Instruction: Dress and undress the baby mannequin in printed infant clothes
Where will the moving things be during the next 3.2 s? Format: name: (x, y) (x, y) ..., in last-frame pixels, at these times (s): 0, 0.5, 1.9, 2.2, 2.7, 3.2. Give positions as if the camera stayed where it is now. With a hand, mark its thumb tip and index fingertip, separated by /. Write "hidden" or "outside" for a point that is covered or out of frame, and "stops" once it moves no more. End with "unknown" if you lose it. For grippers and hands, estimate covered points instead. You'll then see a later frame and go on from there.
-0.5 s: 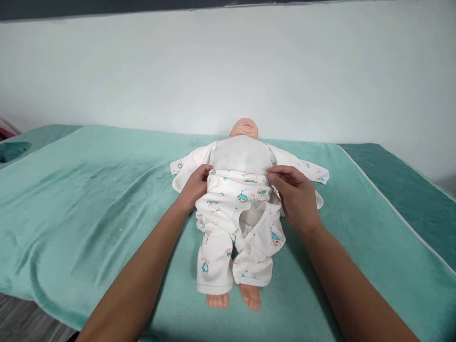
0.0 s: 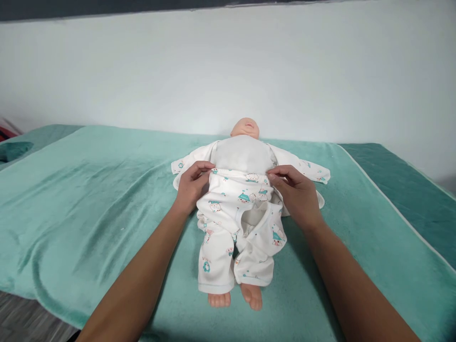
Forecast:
white printed baby pants: (239, 225) (239, 224) (240, 213) (240, 212) (245, 206) (242, 207)
left hand: (213, 173)/(214, 167) (220, 167)/(214, 170) (227, 143)/(221, 150) (229, 143)/(226, 149) (226, 138)/(223, 143) (224, 154)/(233, 143)
right hand: (270, 175)/(270, 175) (261, 177)/(271, 180) (250, 143)/(257, 150) (251, 142)/(254, 151) (253, 137)/(256, 143) (259, 146)/(247, 144)

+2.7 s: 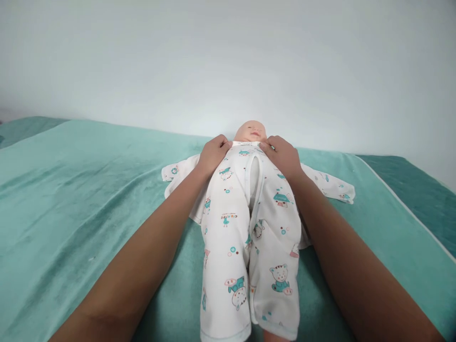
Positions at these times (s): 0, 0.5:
left hand: (230, 144)/(226, 150) (226, 163)/(238, 150)
right hand: (263, 144)/(265, 152) (270, 157)/(255, 153)

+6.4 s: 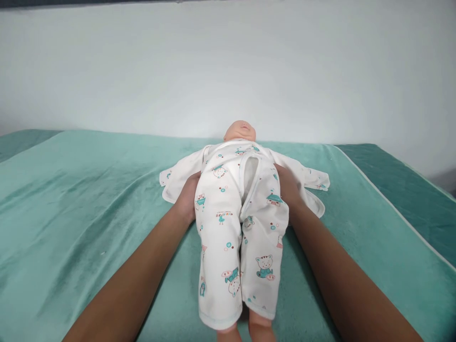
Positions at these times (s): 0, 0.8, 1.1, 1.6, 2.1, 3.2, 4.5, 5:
left hand: (217, 174)/(220, 179) (225, 147)/(222, 153) (227, 153)/(221, 156) (222, 147)/(217, 151) (222, 154)/(224, 156) (206, 207)/(217, 200) (211, 229)/(211, 232) (200, 223)/(197, 234)
right hand: (260, 173)/(266, 178) (260, 153)/(259, 153) (253, 153)/(257, 158) (250, 145)/(255, 149) (255, 153)/(256, 156) (261, 195)/(258, 175) (270, 234)/(260, 234) (276, 226)/(274, 235)

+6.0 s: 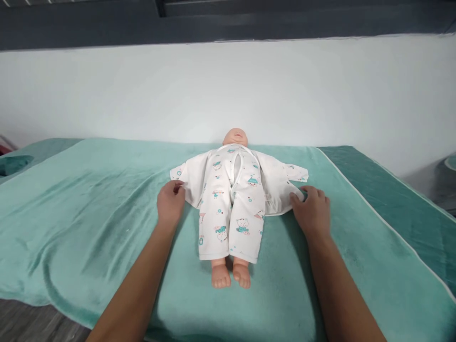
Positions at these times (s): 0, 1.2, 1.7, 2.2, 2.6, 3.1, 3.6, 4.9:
white printed baby pants: (232, 200) (232, 202) (231, 207) (231, 204) (231, 202) (230, 207) (228, 207) (234, 211)
left hand: (181, 189)/(185, 184) (179, 186)/(176, 180) stops
right hand: (293, 193)/(298, 188) (258, 257)/(252, 243) (265, 286)/(255, 289) (230, 257)/(218, 254) (224, 251)/(215, 258) (216, 270)/(209, 271) (213, 274)/(211, 284) (233, 273)/(231, 261)

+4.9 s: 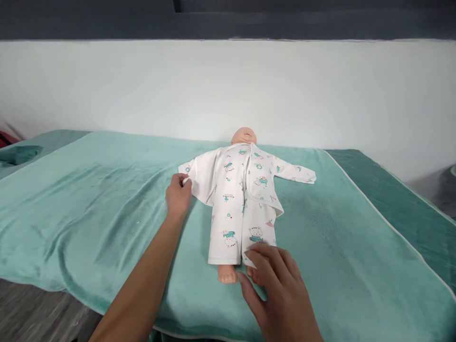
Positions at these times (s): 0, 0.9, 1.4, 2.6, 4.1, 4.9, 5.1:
left hand: (189, 181)/(187, 177) (234, 166)/(243, 164) (233, 140)/(235, 141) (248, 141)/(249, 141) (241, 147)/(246, 140) (241, 152)/(247, 149) (241, 151)/(249, 146)
right hand: (245, 268)/(243, 257) (248, 139)/(245, 141) (260, 142)/(258, 144) (249, 140)/(247, 143) (246, 156)/(249, 155) (247, 153)/(244, 153) (249, 152)/(245, 154)

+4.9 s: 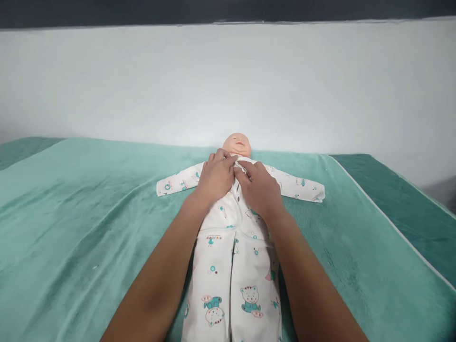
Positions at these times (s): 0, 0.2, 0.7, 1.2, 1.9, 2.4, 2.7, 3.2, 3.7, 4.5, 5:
left hand: (231, 166)/(240, 161) (231, 165)/(241, 157) (228, 163)/(237, 156) (229, 170)/(232, 174) (229, 174)/(230, 175) (229, 168)/(230, 171) (232, 169)/(232, 172) (234, 170)/(233, 174) (237, 173)/(234, 173) (231, 181)/(224, 173) (227, 183)/(232, 179)
right hand: (238, 168)/(236, 167) (240, 167)/(236, 168) (238, 169)/(234, 167) (241, 173)/(244, 179) (239, 170)/(244, 179) (239, 166)/(241, 173) (238, 169)/(240, 174) (235, 171)/(239, 173) (232, 180)/(235, 174) (227, 187)/(226, 176) (228, 188)/(226, 175)

